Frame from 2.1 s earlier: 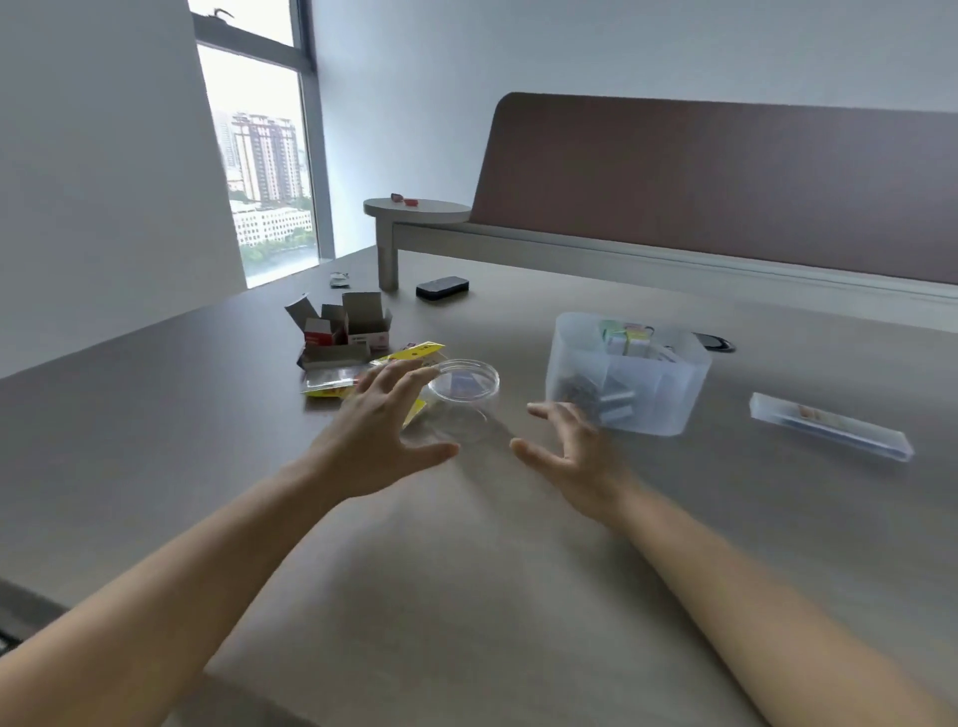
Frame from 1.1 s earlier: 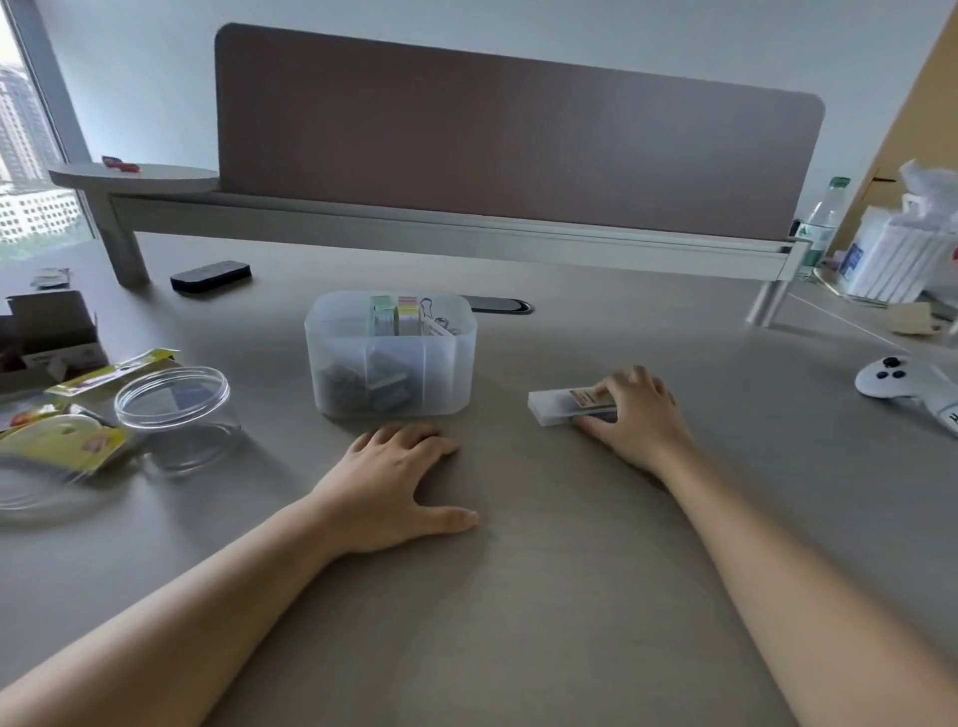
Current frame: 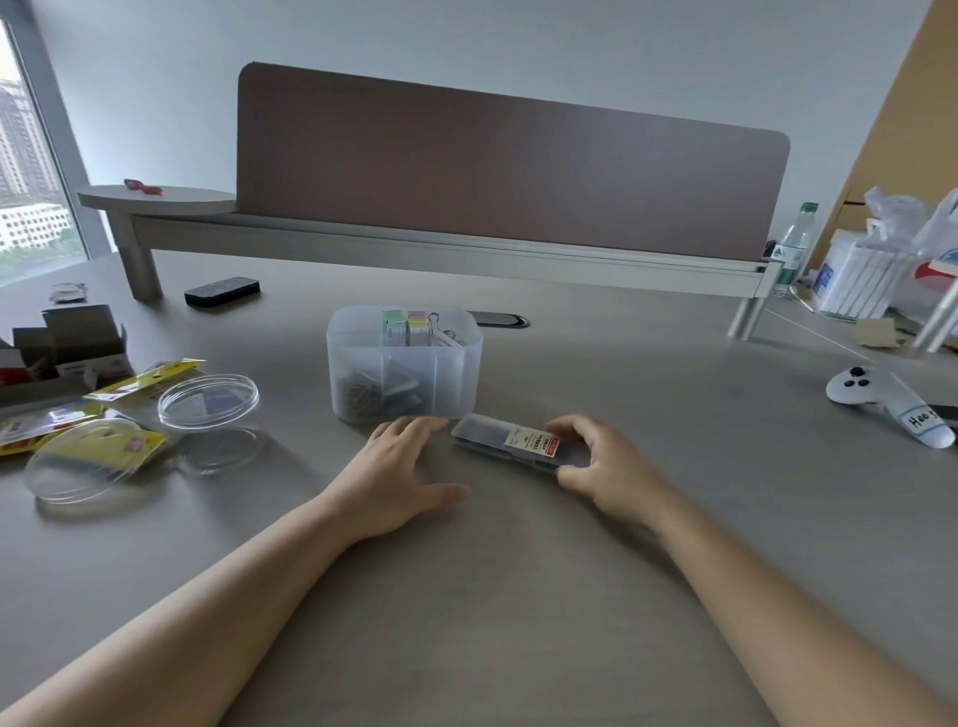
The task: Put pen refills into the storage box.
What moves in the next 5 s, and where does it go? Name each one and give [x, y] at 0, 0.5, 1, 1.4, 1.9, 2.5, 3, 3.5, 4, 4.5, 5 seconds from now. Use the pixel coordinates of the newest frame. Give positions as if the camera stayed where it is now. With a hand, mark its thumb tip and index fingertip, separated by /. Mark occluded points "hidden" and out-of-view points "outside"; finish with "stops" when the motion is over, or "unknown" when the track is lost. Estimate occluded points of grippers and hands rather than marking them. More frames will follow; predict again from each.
clear hinged plastic refill case: [516, 441] [483, 434] [458, 432] [451, 433] [447, 435] [453, 445] [441, 427] [441, 425] [438, 427] stops
left hand: [475, 484]/[453, 405] [450, 430]/[447, 413] [435, 422]/[426, 407] [431, 425]/[424, 409] [429, 432]/[423, 416] [402, 467]/[403, 367] [406, 462]/[388, 355] [409, 469]/[392, 361] [409, 469]/[390, 361] [407, 473]/[390, 364] [394, 487]/[391, 376]
right hand: [548, 468]/[535, 423] [497, 460]/[500, 434] [480, 445]/[477, 446] [479, 438]/[483, 452] [476, 440]/[483, 449] [469, 397]/[481, 410] [437, 474]/[450, 442] [446, 464]/[451, 433] [444, 465]/[447, 438] [439, 467]/[443, 442] [440, 473]/[438, 450]

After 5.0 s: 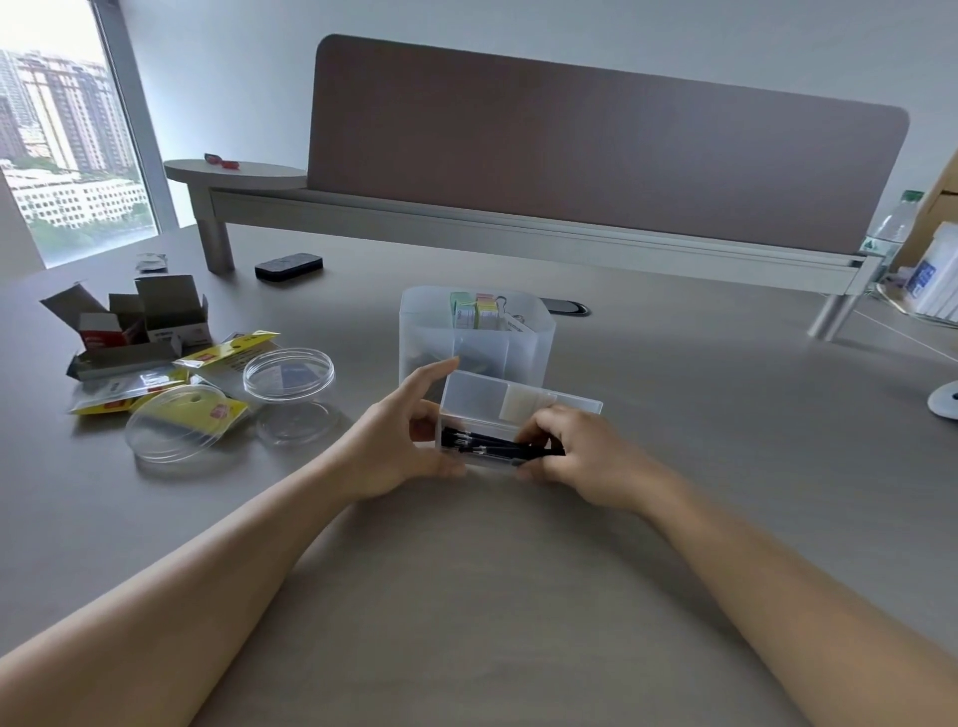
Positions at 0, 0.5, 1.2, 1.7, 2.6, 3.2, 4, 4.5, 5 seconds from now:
clear hinged plastic refill case: [513, 420] [517, 422] [512, 424] [490, 428] [432, 410] [430, 408] [430, 407] [380, 432] [394, 412]
bunch of black pen refills: [501, 447] [508, 446] [504, 432] [499, 366] [457, 228] [444, 244] [417, 291] stops
left hand: [463, 472]/[467, 360] [454, 475]/[471, 373] [453, 475]/[466, 371] [422, 466]/[442, 362] [368, 448]/[373, 353] [371, 445]/[372, 354] [368, 447]/[368, 354] [326, 490]/[304, 380] [340, 457]/[327, 356]
right hand: [509, 462]/[506, 437] [517, 471]/[521, 453] [516, 468]/[536, 455] [488, 397]/[508, 417] [421, 262]/[422, 266] [419, 287]/[413, 284] [423, 315]/[425, 259] [451, 334]/[465, 282] [462, 230]/[459, 244]

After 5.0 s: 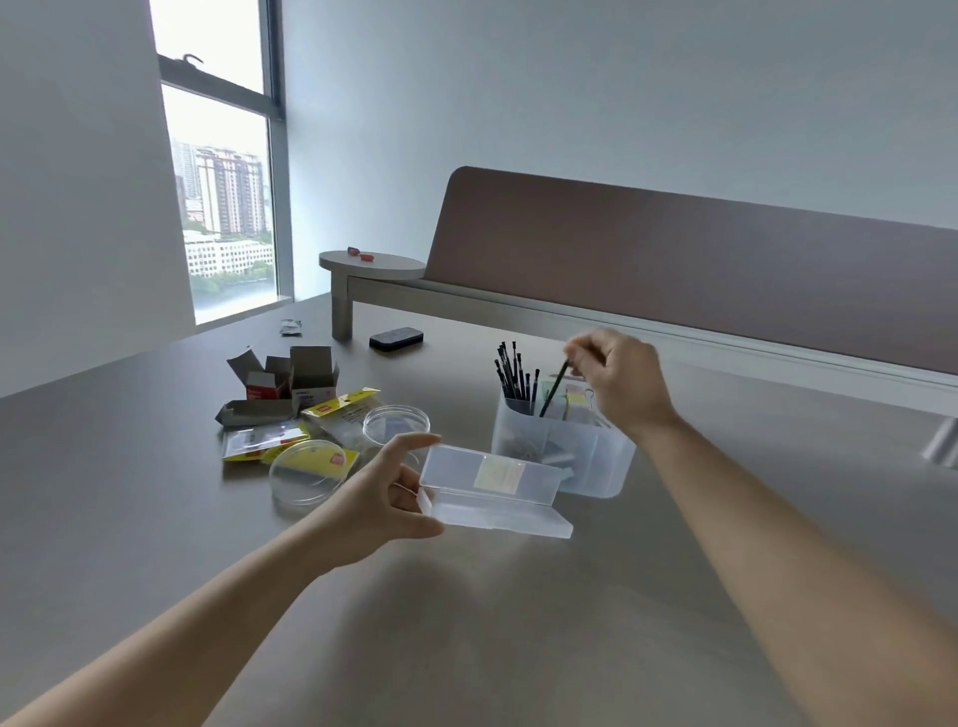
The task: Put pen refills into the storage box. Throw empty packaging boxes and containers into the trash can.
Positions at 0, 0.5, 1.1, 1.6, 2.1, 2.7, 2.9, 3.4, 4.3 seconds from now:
clear hinged plastic refill case: [494, 492] [499, 491] [462, 488] [299, 505] [150, 492] outside outside outside outside
clear round plastic jar: [395, 435] [395, 435] [395, 435] [395, 435] [315, 435] outside outside outside outside
left hand: [445, 526]/[446, 437] [445, 507]/[449, 423] [402, 523]/[402, 432] [178, 576]/[180, 485] outside unknown
right hand: [567, 340]/[562, 349] [552, 311]/[547, 322] [512, 401]/[507, 379] [375, 436]/[409, 386] [269, 451]/[314, 375] unknown

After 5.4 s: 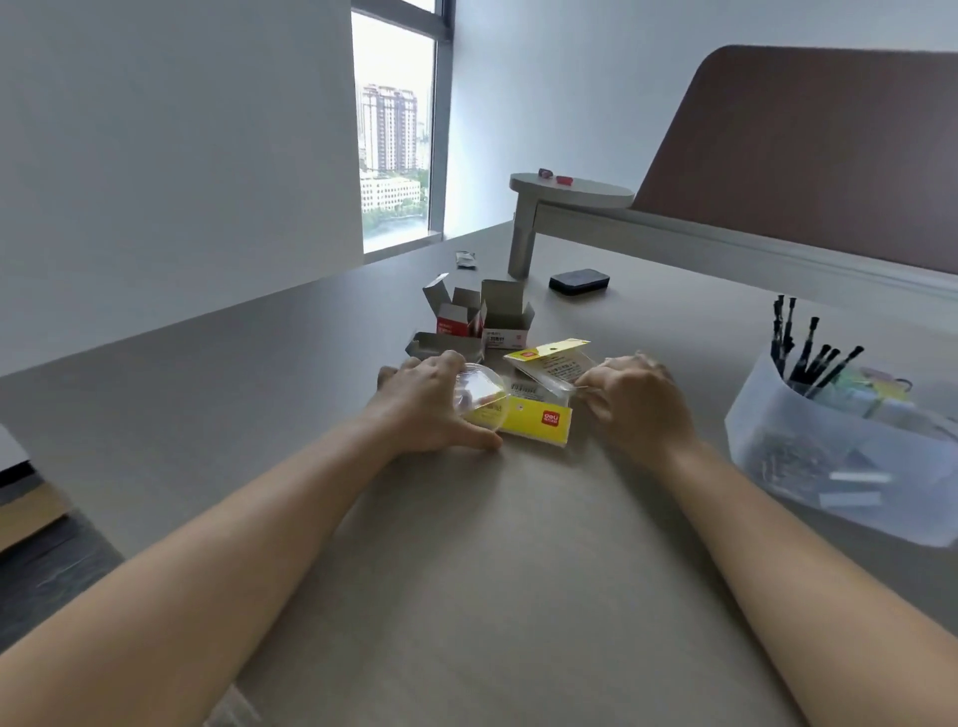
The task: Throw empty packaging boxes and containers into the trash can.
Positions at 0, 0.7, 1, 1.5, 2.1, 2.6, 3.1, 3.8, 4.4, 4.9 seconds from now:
clear round plastic lid: [476, 397] [365, 384] [99, 511] outside outside outside stops
clear packet with narrow yellow header: [555, 366] [530, 360] [410, 445] outside outside outside stops
yellow-edged packet with colorful print: [470, 387] [395, 383] [221, 460] outside outside outside outside hidden hidden hidden
sticky note packet with wide yellow header: [527, 418] [527, 418] [527, 418] [527, 418] [527, 418] [527, 418] [527, 418] [527, 418] [415, 395] [305, 403]
small red and white box: hidden hidden hidden [546, 367] [546, 367] [546, 367] [546, 367] [546, 367] [515, 366] [423, 373]
shallow gray cardboard box: [445, 346] [445, 346] [445, 346] [445, 346] [445, 346] [445, 346] [445, 346] [445, 346] [445, 346] [414, 342]
left hand: [503, 430]/[466, 363] [407, 427]/[357, 334] [208, 565]/[132, 423] outside outside outside outside [520, 454]/[487, 374] [428, 415]/[386, 363] [320, 422]/[276, 364]
right hand: [579, 382]/[574, 377] [571, 345]/[577, 350] [467, 436]/[457, 432] outside outside outside outside/[120, 664] [571, 415]/[569, 366] [503, 375]/[517, 347] [405, 388]/[419, 363]

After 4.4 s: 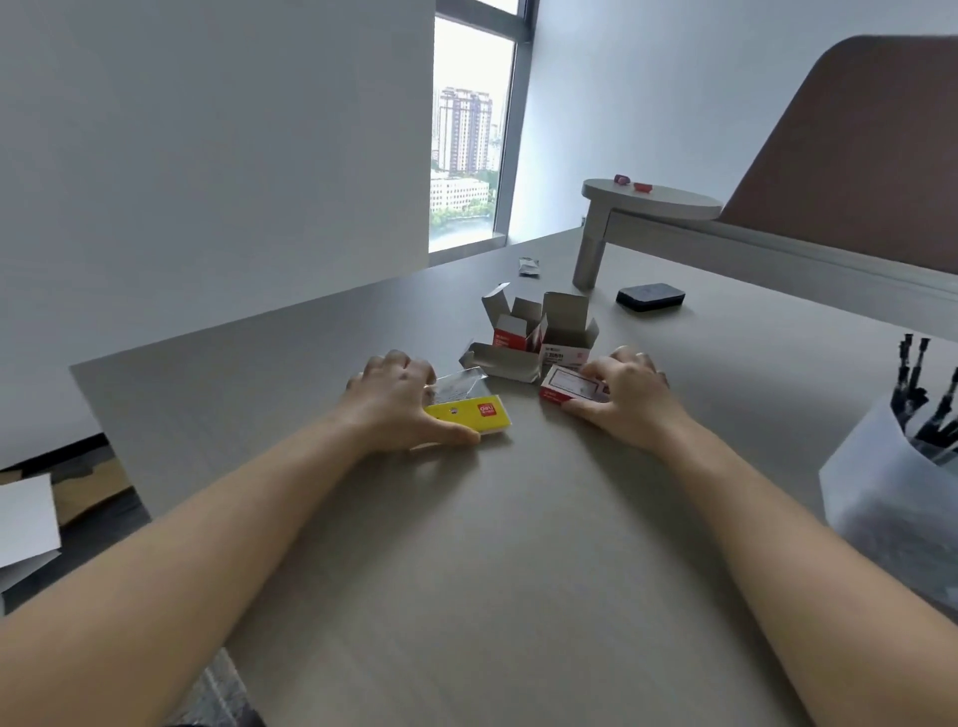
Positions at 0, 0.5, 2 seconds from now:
sticky note packet with wide yellow header: [465, 409] [354, 408] outside
small red and white box: [573, 387] [476, 386] outside
shallow gray cardboard box: [501, 361] [468, 353] outside
left hand: [477, 432]/[439, 373] [369, 429]/[332, 366] outside
right hand: [559, 395]/[577, 365] [456, 400]/[472, 375] outside

